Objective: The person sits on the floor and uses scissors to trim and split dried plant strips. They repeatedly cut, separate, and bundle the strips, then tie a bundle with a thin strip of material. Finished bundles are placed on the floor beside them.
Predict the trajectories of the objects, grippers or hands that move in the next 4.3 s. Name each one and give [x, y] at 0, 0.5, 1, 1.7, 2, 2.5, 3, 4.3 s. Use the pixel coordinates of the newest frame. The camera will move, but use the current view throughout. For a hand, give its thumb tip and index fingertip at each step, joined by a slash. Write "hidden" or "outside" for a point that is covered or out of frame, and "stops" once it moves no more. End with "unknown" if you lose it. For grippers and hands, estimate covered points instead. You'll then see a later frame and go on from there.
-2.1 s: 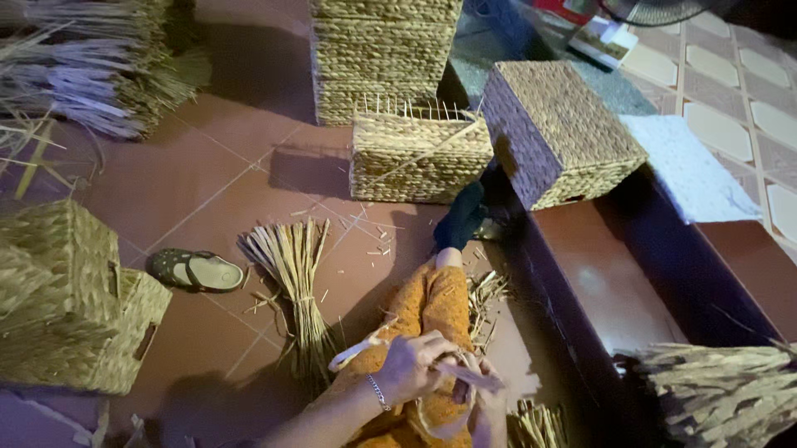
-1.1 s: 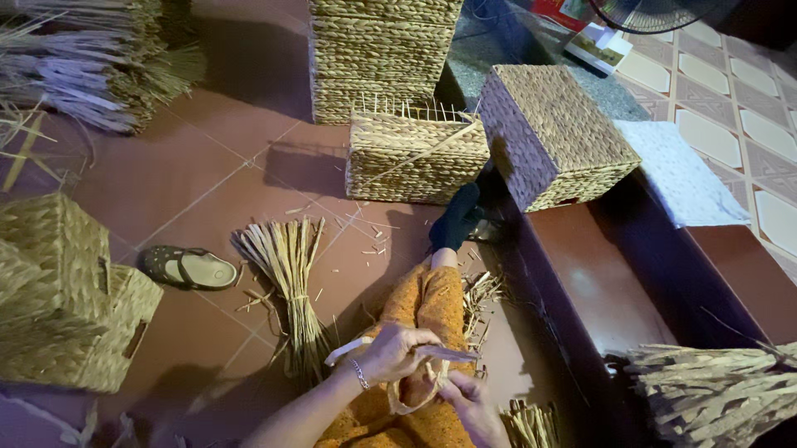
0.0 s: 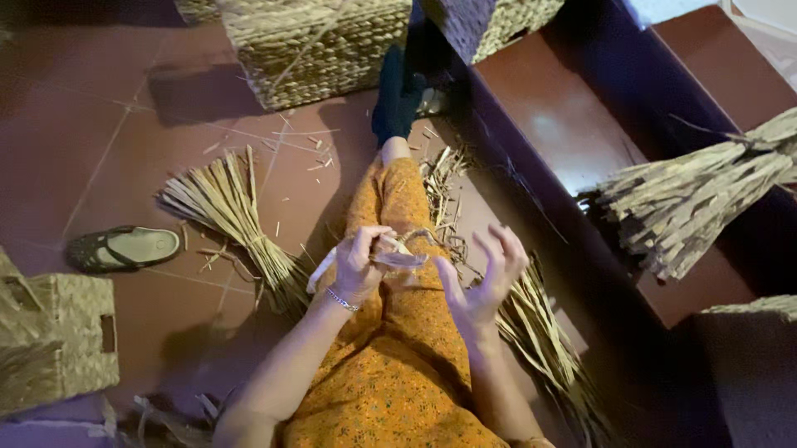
pale twisted dried strips: [398, 253] [419, 286] [409, 276] [416, 298] [419, 282] [394, 265] [373, 282] [378, 259]
left hand: [395, 244]/[388, 232] [417, 278]/[416, 271] [392, 239]/[404, 248] [409, 284]/[404, 261] [369, 249]/[379, 256] [284, 230]/[295, 234] [271, 231]/[274, 235] [270, 235]/[271, 237]
right hand: [440, 257]/[470, 242] [444, 255]/[440, 255] [455, 253]/[441, 251] [441, 269]/[444, 257] [494, 256]/[490, 240] [520, 268]/[529, 249] [483, 273]/[502, 242] [507, 257]/[507, 259]

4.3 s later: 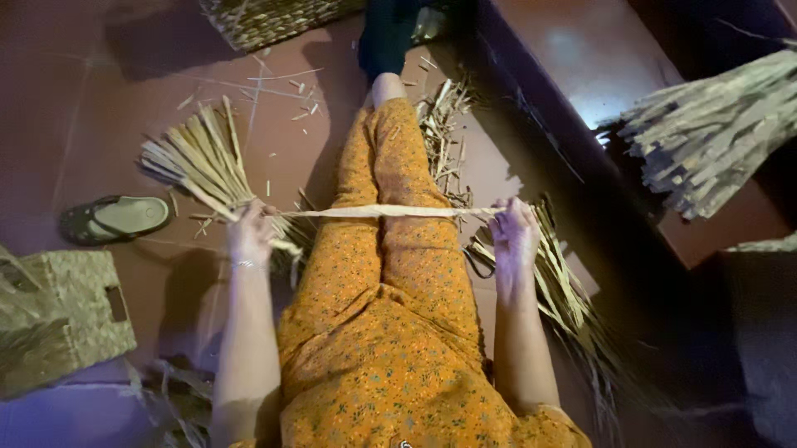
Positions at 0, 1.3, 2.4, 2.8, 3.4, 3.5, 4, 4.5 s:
pale twisted dried strips: [374, 212] [423, 251] [409, 210] [439, 205] [419, 225] [415, 220] [417, 232] [389, 240]
left hand: [256, 194]/[257, 196] [430, 257]/[423, 267] [403, 209]/[405, 204] [406, 225]/[406, 228] [364, 239]/[369, 236] [357, 222]/[362, 218] [379, 193]/[399, 197] [312, 157]/[328, 155]
right hand: [514, 199]/[515, 201] [491, 172]/[490, 184] [443, 173]/[439, 157] [513, 158]/[495, 158] [546, 178]/[539, 180] [544, 179]/[534, 181] [541, 200]/[520, 206] [521, 242]/[497, 241]

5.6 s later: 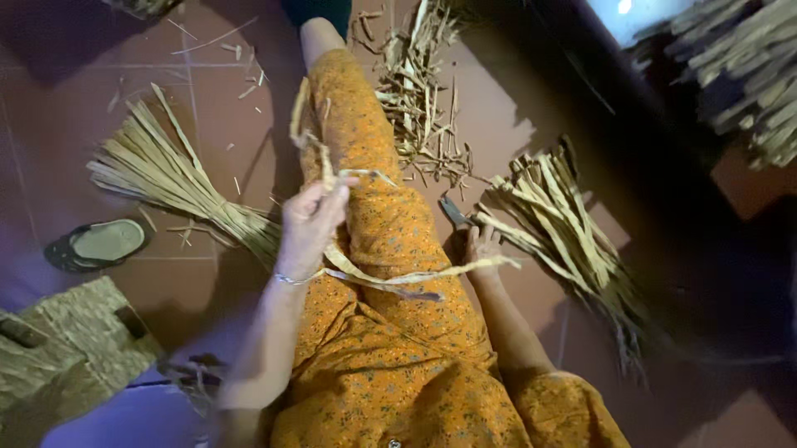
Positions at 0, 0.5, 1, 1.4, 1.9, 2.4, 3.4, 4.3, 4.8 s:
pale twisted dried strips: [361, 274] [381, 262] [408, 272] [410, 275] [359, 302] [369, 313] [360, 288] [348, 228] [698, 299]
black metal scissors: [458, 219] [483, 212] [462, 229] [471, 212] [407, 258] [415, 231] [449, 232] [465, 252] [465, 252]
left hand: [342, 191]/[354, 184] [368, 180]/[379, 176] [417, 201]/[427, 201] [405, 211]/[414, 200] [278, 237]/[300, 250] [290, 267]/[311, 284] [267, 246]/[277, 242] [239, 206]/[240, 193] [346, 200]/[359, 180]
right hand: [463, 246]/[472, 227] [474, 215]/[490, 194] [457, 254]/[449, 207] [482, 241]/[459, 209] [425, 266]/[369, 260] [423, 224]/[377, 233] [452, 234]/[457, 219] [382, 266]/[392, 237] [699, 297]/[695, 288]

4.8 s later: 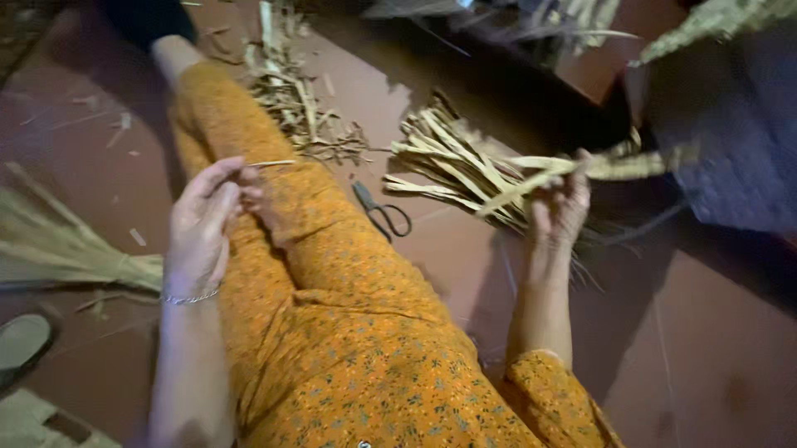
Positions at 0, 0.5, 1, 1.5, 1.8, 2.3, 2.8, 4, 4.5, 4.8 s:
pale twisted dried strips: [573, 168] [506, 197] hidden hidden hidden hidden hidden hidden hidden hidden
large loose bundle of long dried strips: outside outside outside outside outside outside outside [102, 276] stops
left hand: [230, 183]/[237, 161] [180, 212]/[185, 201] [153, 246]/[155, 235] outside outside [254, 443]/outside [258, 423]/[265, 446] [109, 294]/[70, 313] [141, 366]/[65, 379] [144, 379]/[103, 394]
right hand: [572, 166]/[568, 161] [474, 170]/[465, 174] [454, 174]/[443, 179] [378, 39]/[385, 58] [195, 82]/[217, 88] [150, 216]/[147, 213] [154, 205]/[158, 203] [173, 200]/[174, 209] [183, 194]/[184, 205] [182, 203]/[184, 213]

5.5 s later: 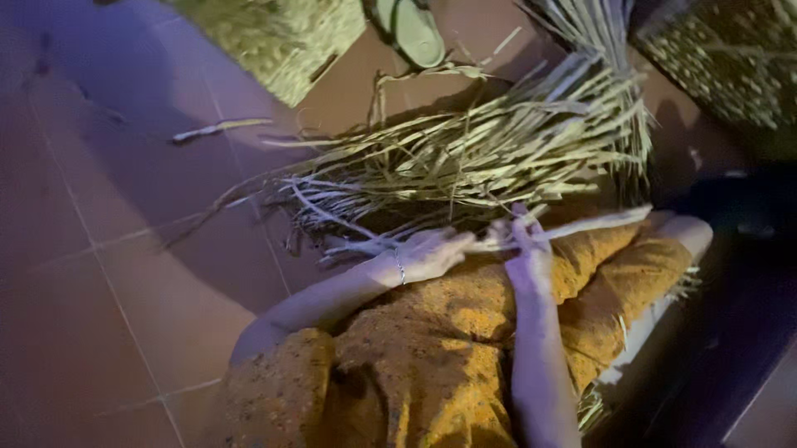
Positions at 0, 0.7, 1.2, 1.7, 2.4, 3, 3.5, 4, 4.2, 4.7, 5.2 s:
handful of long dried strips: [498, 244] [564, 295] [544, 278] [546, 261] [541, 298] [537, 301] [547, 309] [516, 288] [527, 290] [517, 278] [518, 279]
single long dried strip: [212, 128] [212, 128] [243, 160] [499, 59] [533, 224] hidden hidden hidden hidden hidden hidden
left hand: [459, 260]/[474, 242] [299, 159]/[299, 114] [316, 141]/[313, 134] [441, 103]/[451, 86] [504, 237]/[523, 227] [542, 291]/[592, 253] [563, 266]/[538, 259] [446, 325]/[435, 324] [386, 256]/[370, 259] [302, 185]/[297, 197] [520, 241]/[548, 205]
right hand: [520, 218]/[513, 203] [623, 281]/[625, 264] [607, 263]/[614, 244] [608, 250]/[620, 231] [577, 285]/[574, 280] [566, 291]/[562, 292] [549, 285]/[549, 286] [568, 281]/[552, 273] [574, 290]/[566, 281] [559, 285]/[562, 274] [518, 266]/[515, 262]

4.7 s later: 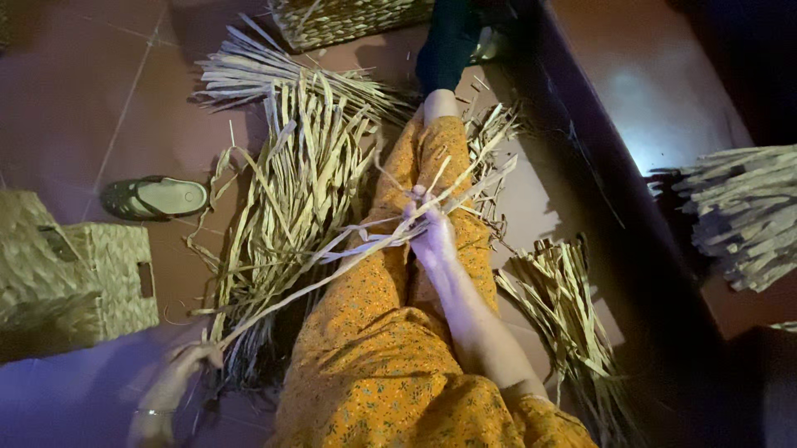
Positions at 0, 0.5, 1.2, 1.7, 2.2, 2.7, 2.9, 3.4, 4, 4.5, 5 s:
handful of long dried strips: [405, 227] [389, 230] [394, 238] [402, 244] [400, 243] [401, 231] [399, 236] [402, 229] [403, 239] [390, 250] [373, 253]
left hand: [214, 344]/[223, 354] [319, 217]/[308, 180] [362, 164]/[378, 182] [369, 214]/[366, 197] [346, 192]/[343, 196] [389, 222]/[384, 221] [381, 217]/[377, 217] [324, 185]/[326, 188] [333, 211]/[338, 210] [359, 186]/[362, 179] [200, 112]/[205, 111]
right hand: [425, 200]/[419, 192] [378, 223]/[375, 223] [386, 219]/[372, 210] [417, 200]/[388, 197] [408, 212]/[399, 207] [396, 218]/[397, 213] [397, 219]/[400, 215] [427, 200]/[423, 208] [394, 221]/[391, 213] [373, 250]/[367, 241] [377, 258]/[372, 258]

